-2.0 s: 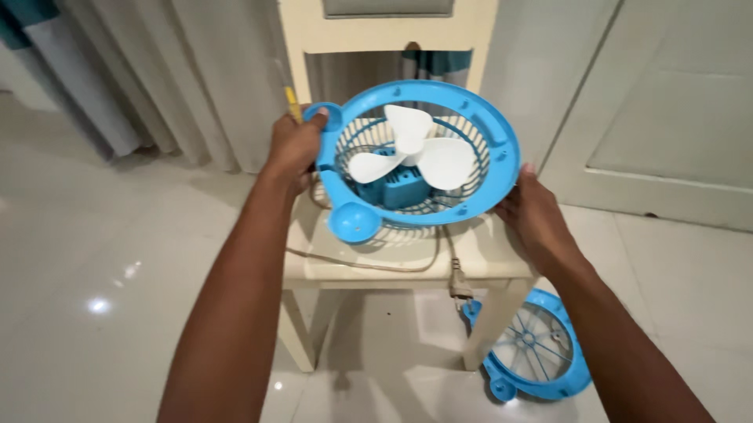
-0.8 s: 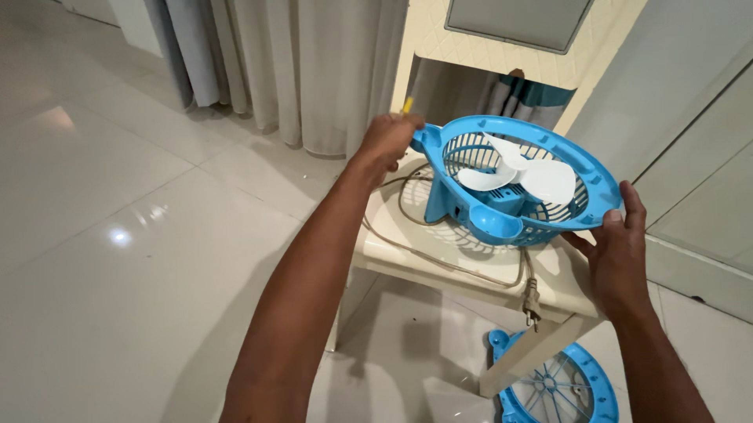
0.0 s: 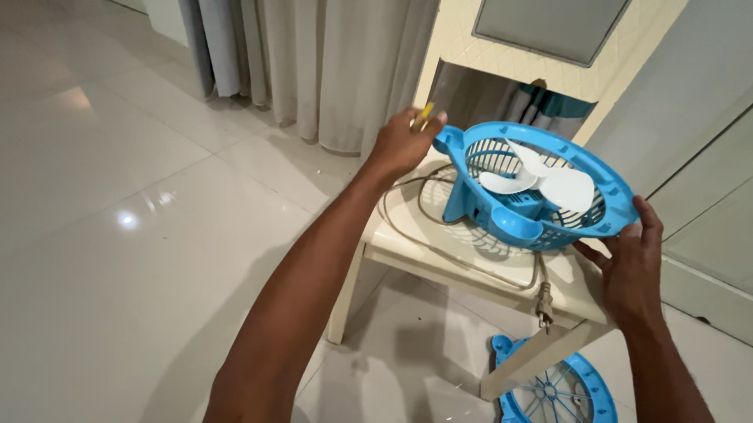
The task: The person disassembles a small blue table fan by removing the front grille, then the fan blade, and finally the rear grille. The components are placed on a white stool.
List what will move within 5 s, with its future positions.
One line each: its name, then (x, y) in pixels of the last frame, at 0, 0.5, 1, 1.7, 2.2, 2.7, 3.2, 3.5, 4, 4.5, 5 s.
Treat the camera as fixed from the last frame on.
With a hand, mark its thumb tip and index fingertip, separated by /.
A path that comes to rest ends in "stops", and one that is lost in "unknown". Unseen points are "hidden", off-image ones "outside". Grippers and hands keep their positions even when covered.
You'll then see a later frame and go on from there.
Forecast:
blue fan body with rear grille: (532, 188) (534, 186) (521, 164) (490, 160) (459, 148) (440, 142) (444, 153) (442, 149) stops
white three-blade propeller: (532, 177) (532, 178) (509, 156) (476, 152) (440, 146) (413, 138) (415, 144) (413, 140) (410, 134) (415, 133) (420, 134)
yellow screwdriver with red end: (426, 113) (446, 147) (413, 168) (389, 177) (363, 175) (354, 170) (359, 172) stops
beige power cord with plug: (465, 264) (465, 264) (516, 285) (504, 280) (493, 276) (488, 280) (469, 294) (463, 303) (459, 302) (456, 289) (456, 289)
left hand: (446, 114)/(429, 117) (469, 166)/(463, 180) (435, 175)/(439, 188) (416, 179)/(421, 188) (393, 178)/(398, 184) (383, 173)/(392, 180) (389, 173)/(396, 184) (383, 175)/(393, 181) stops
right hand: (629, 220)/(636, 201) (611, 229)/(622, 208) (620, 210)/(641, 181) (562, 248)/(552, 231) (583, 248)/(573, 245) (561, 209)/(557, 198) (447, 181)/(440, 161) (447, 197)/(440, 175) (493, 196)/(485, 186) (584, 237)/(576, 238) (586, 223)/(575, 220)

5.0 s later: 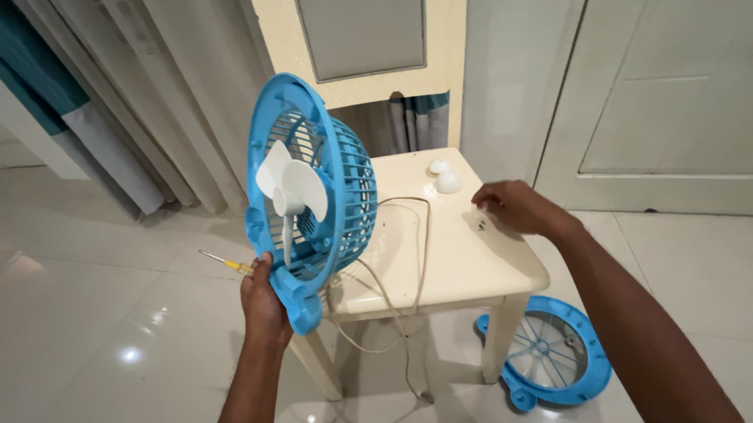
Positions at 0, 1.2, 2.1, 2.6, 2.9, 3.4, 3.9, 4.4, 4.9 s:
blue fan body with rear grille: (309, 197) (318, 222) (302, 199) (302, 195) (304, 197) (309, 190) (317, 182) (328, 178) (346, 173)
white three-blade propeller: (286, 196) (283, 227) (274, 198) (273, 193) (274, 196) (281, 196) (295, 186) (313, 180) (338, 170)
yellow screwdriver with red end: (237, 267) (234, 277) (233, 268) (233, 265) (233, 265) (235, 261) (244, 261) (253, 257) (292, 259)
beige power cord with plug: (402, 323) (402, 323) (402, 323) (402, 323) (402, 323) (402, 323) (402, 323) (392, 313) (368, 320)
small dark screw: (384, 224) (384, 224) (384, 224) (384, 224) (405, 224) (444, 223) (486, 222) hidden hidden
left hand: (265, 254)/(280, 247) (260, 260)/(272, 257) (261, 257)/(278, 249) (262, 253)/(280, 247) (261, 253)/(283, 249) (261, 249)/(280, 242) (274, 250)/(286, 246) (284, 243)/(292, 245) (318, 241)/(328, 236)
right hand: (484, 203)/(476, 203) (421, 152)/(419, 154) (481, 220)/(480, 222) (389, 193)/(385, 187) (320, 218)/(307, 211) (334, 217)/(320, 207) (497, 229)/(491, 216) (490, 239)/(490, 224) (394, 232)/(413, 204)

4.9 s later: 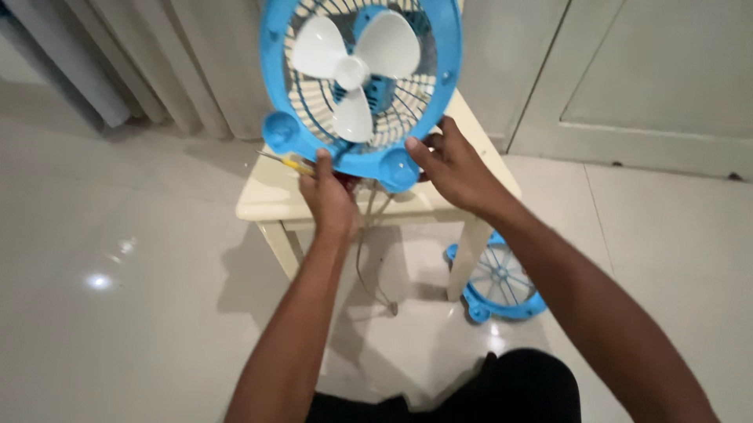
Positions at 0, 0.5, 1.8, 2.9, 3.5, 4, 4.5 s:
blue fan body with rear grille: (359, 76) (376, 58) (386, 72) (402, 40) (402, 47) (406, 38) (382, 50)
white three-blade propeller: (351, 72) (369, 68) (382, 88) (403, 51) (405, 59) (407, 53) (380, 65)
yellow screwdriver with red end: (294, 166) (300, 153) (279, 143) (309, 226) (236, 200) (35, 168) (100, 165)
beige power cord with plug: (367, 229) (364, 231) (367, 229) (349, 220) (285, 236) (118, 153) (162, 146)
left hand: (322, 150)/(331, 147) (338, 145)/(351, 145) (295, 161)/(283, 151) (330, 218)/(315, 228) (266, 193)/(277, 205) (74, 160)/(87, 164) (130, 165)/(140, 173)
right hand: (408, 138)/(424, 116) (424, 127)/(423, 107) (439, 121)/(439, 95) (452, 103)/(445, 86) (453, 105)/(446, 92) (452, 106)/(449, 103) (441, 106)/(442, 101)

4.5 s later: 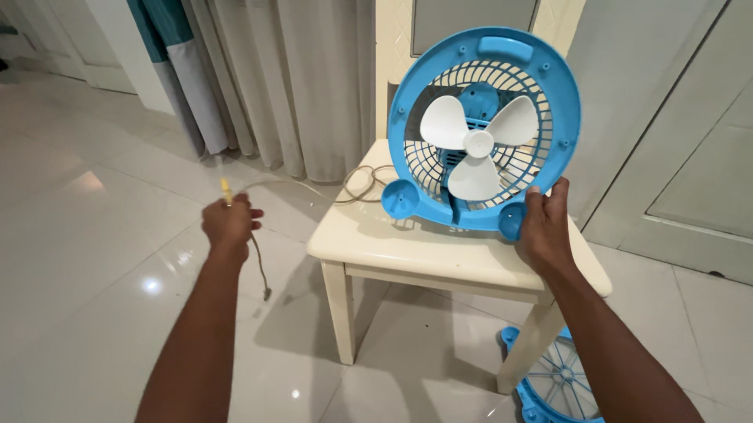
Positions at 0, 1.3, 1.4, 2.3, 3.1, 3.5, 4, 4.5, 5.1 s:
blue fan body with rear grille: (482, 132) (475, 147) (475, 146) (476, 150) (471, 148) stops
white three-blade propeller: (478, 143) (473, 163) (473, 163) (473, 164) (472, 164) (469, 161) (470, 159) (468, 163) (464, 163)
yellow screwdriver with red end: (226, 190) (392, 212) (392, 212) (381, 215) (327, 206) stops
beige power cord with plug: (271, 182) (355, 181) stops
left hand: (244, 194)/(249, 201) (382, 222)/(382, 210) (385, 222)/(387, 210) (372, 197)/(374, 198) (419, 204)/(395, 154) stops
right hand: (533, 188)/(533, 183) (536, 193)/(550, 176) (535, 193)/(551, 175) (529, 195)/(567, 166) (451, 177)/(493, 144) (468, 175)/(466, 138) (467, 178)/(470, 139) (465, 167)/(468, 139) (459, 166)/(468, 139)

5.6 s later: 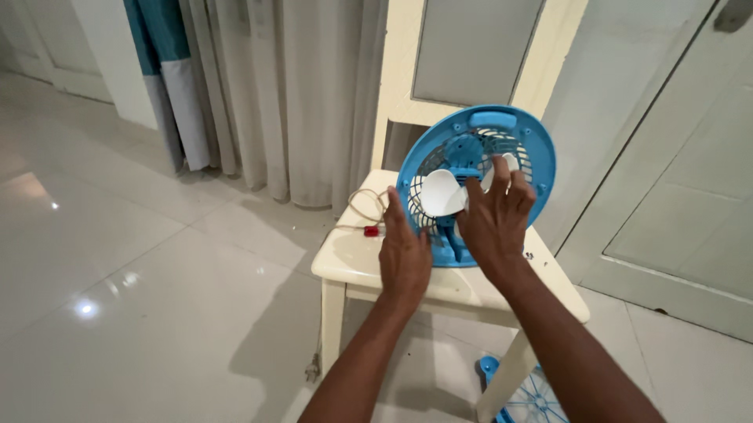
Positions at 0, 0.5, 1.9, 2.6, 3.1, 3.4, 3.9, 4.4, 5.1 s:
blue fan body with rear grille: (474, 179) (472, 179) (474, 183) (474, 180) (473, 181) (452, 166) (471, 187) (480, 186) (474, 181)
white three-blade propeller: (466, 193) (462, 190) (456, 197) (457, 200) (458, 203) (455, 213) (496, 230) (559, 235) (615, 240)
left hand: (427, 229)/(387, 187) (441, 218)/(375, 187) (438, 213)/(378, 190) (442, 216)/(378, 188) (442, 213)/(378, 191) (428, 221)/(372, 196) (414, 213)/(380, 189) (422, 225)/(396, 190) (424, 222)/(401, 197)
right hand: (469, 200)/(470, 182) (461, 206)/(464, 194) (459, 208)/(462, 191) (459, 212)/(460, 192) (458, 217)/(457, 200) (455, 216)/(452, 203) (487, 238)/(478, 211) (501, 242)/(516, 225) (587, 244)/(603, 216)

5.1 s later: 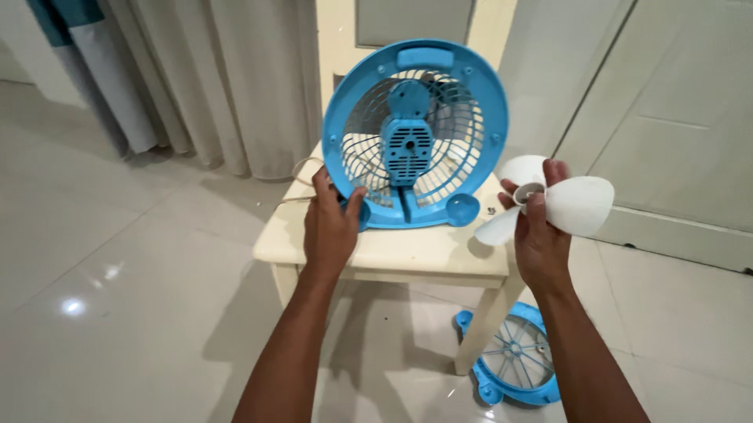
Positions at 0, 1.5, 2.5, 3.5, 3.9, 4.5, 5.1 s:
blue fan body with rear grille: (414, 135) (397, 149) (416, 136) (425, 136) (420, 136) stops
white three-blade propeller: (537, 197) (515, 329) (515, 354) stops
left hand: (363, 188)/(334, 162) (347, 196)/(331, 174) (346, 187)/(338, 167) (346, 187)/(348, 181) (344, 193)/(347, 183) (344, 196)/(348, 188) (342, 191)/(346, 176)
right hand: (538, 195)/(556, 162) (515, 346)/(527, 328) (530, 332)/(546, 312) (462, 198)/(467, 182) (462, 198)/(457, 193) (462, 198)/(463, 187) (469, 195)/(472, 188)

